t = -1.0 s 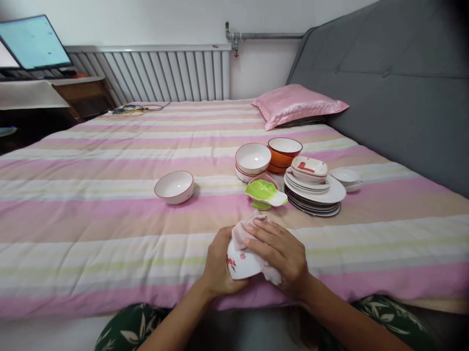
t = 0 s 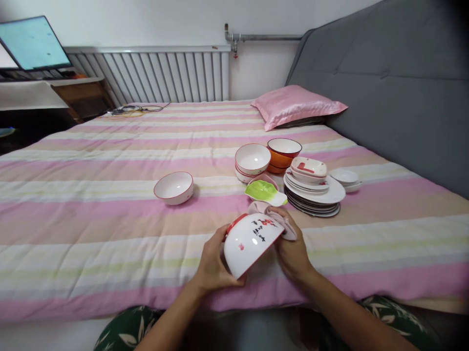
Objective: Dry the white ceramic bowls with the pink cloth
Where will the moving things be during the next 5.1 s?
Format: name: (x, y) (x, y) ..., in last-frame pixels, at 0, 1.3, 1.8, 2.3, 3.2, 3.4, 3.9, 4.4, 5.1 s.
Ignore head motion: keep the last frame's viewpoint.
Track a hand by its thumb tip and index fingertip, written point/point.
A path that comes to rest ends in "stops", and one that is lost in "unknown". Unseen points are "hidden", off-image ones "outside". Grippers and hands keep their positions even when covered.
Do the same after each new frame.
white ceramic bowl with red floral pattern: (251, 243) (245, 226) (247, 221) (239, 219) (232, 217) (229, 218) (225, 221) (236, 233) (237, 232)
pink cloth: (275, 216) (240, 231) (235, 233) (234, 237) (236, 239) (243, 230) (259, 220) (241, 234) (244, 243)
left hand: (246, 270)/(236, 224) (245, 253)/(231, 221) (234, 240)/(229, 221) (230, 235)/(224, 216) (236, 239)/(220, 214) (236, 239)/(218, 214) (220, 230)/(215, 217) (233, 240)/(228, 218) (233, 236)/(228, 218)
right hand: (266, 226)/(270, 210) (244, 257)/(233, 253) (237, 264)/(226, 263) (234, 266)/(223, 264) (239, 263)/(232, 263) (250, 255)/(237, 250) (269, 240)/(254, 227) (246, 246)/(235, 236) (246, 250)/(233, 233)

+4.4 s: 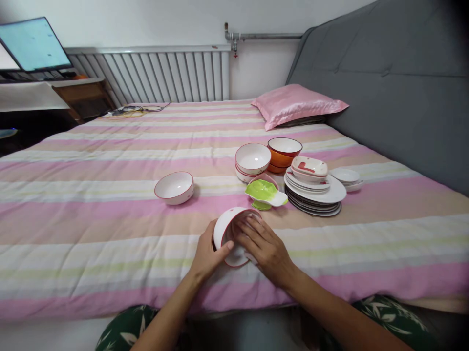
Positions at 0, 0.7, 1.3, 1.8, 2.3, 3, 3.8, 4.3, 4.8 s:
white ceramic bowl with red floral pattern: (236, 233) (238, 231) (237, 231) (237, 228) (235, 226) (236, 225) (238, 221) stops
pink cloth: (241, 234) (244, 243) (234, 261) (234, 247) (234, 244) stops
left hand: (233, 239)/(228, 218) (233, 236)/(228, 218) (230, 234)/(227, 218) (227, 229)/(227, 220) (225, 225)/(227, 222) (227, 230)/(224, 219) (230, 232)/(224, 215) (226, 230)/(224, 215) (226, 230)/(225, 214)
right hand: (246, 246)/(235, 235) (246, 249)/(233, 232) (234, 282)/(223, 246) (233, 267)/(222, 245) (238, 261)/(228, 245) (244, 258)/(232, 243) (246, 255)/(234, 240) stops

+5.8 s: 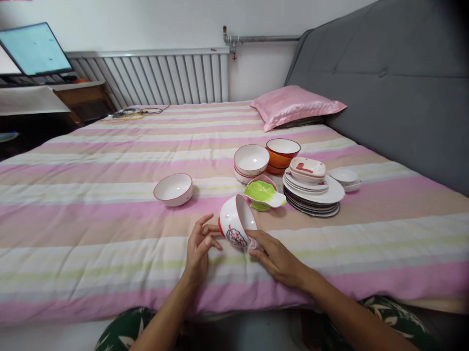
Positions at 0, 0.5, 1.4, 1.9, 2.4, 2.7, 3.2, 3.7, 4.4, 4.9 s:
pink cloth: (253, 243) (253, 242) (252, 238) (252, 235) (260, 237) (262, 232) (256, 238) (262, 236) (260, 235) (246, 238)
left hand: (211, 237)/(212, 215) (213, 233)/(212, 216) (225, 231)/(217, 219) (232, 237)/(229, 237) (231, 245)/(227, 232) (234, 248)/(228, 227) (232, 242)/(223, 224) stops
right hand: (251, 250)/(242, 235) (249, 252)/(241, 232) (255, 245)/(245, 232) (251, 243)/(245, 229) (253, 243)/(247, 229) (254, 239)/(249, 222) (249, 248)/(245, 230) (261, 233)/(251, 219) (265, 243)/(254, 209) (252, 240)/(248, 223)

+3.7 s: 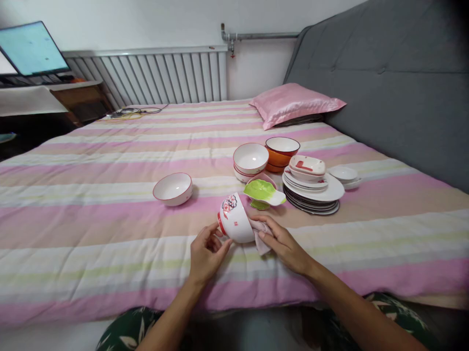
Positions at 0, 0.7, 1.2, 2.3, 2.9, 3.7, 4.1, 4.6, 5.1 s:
pink cloth: (262, 235) (260, 234) (246, 237) (247, 239) (249, 236) (253, 233) (252, 239) (249, 239) (254, 242)
left hand: (231, 239)/(222, 222) (230, 239)/(222, 223) (231, 239)/(222, 223) (230, 238)/(221, 222) (231, 240)/(224, 236) (231, 242)/(227, 229) (230, 239)/(224, 227) (236, 246)/(220, 227) (238, 242)/(220, 230)
right hand: (260, 232)/(251, 218) (265, 241)/(254, 208) (252, 239)/(248, 222) (249, 244)/(245, 243) (249, 240)/(245, 240) (252, 238)/(245, 235) (251, 244)/(248, 245) (247, 250)/(245, 222) (250, 258)/(255, 217)

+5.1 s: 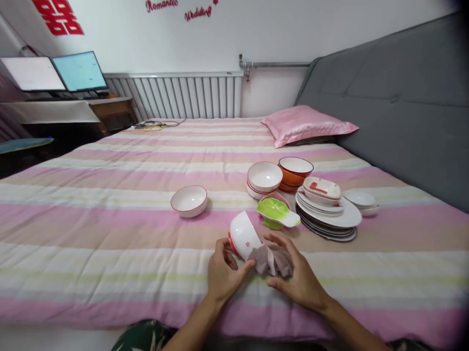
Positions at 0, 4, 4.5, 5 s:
white ceramic bowl with red floral pattern: (244, 236) (231, 233) (225, 235) (225, 235)
pink cloth: (270, 261) hidden (232, 256) (232, 256)
left hand: (252, 260)/(234, 245) (238, 240)/(241, 219) (231, 224)/(235, 205) (202, 230)/(203, 235)

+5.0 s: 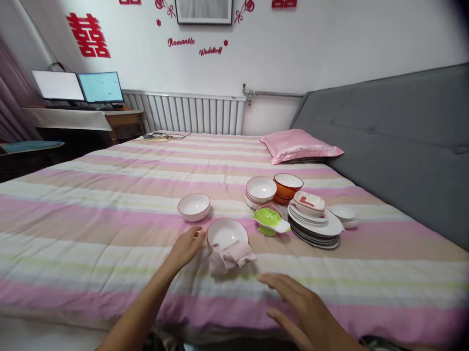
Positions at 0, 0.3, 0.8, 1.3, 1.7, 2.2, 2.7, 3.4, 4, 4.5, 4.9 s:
white ceramic bowl with red floral pattern: (227, 237) (229, 235) (237, 241) (239, 241) (240, 241) (237, 239) (216, 226) (220, 229) (236, 244) (236, 244) (238, 249)
pink cloth: (231, 257) (219, 260) (238, 255) (244, 254) (249, 259) (275, 242) (255, 249) (252, 259) (260, 264) (271, 251) (277, 248)
left hand: (209, 230)/(208, 235) (212, 229)/(210, 249) (227, 230)/(227, 232) unknown
right hand: (268, 309)/(254, 277) (224, 288)/(220, 247) (234, 270)/(229, 260) (243, 270)/(234, 257) (250, 267)/(237, 258) (286, 227)/(276, 229) (267, 249)/(267, 224) (269, 257)/(262, 235) (265, 246)/(264, 239) (282, 237)/(274, 225) (292, 232)/(284, 221)

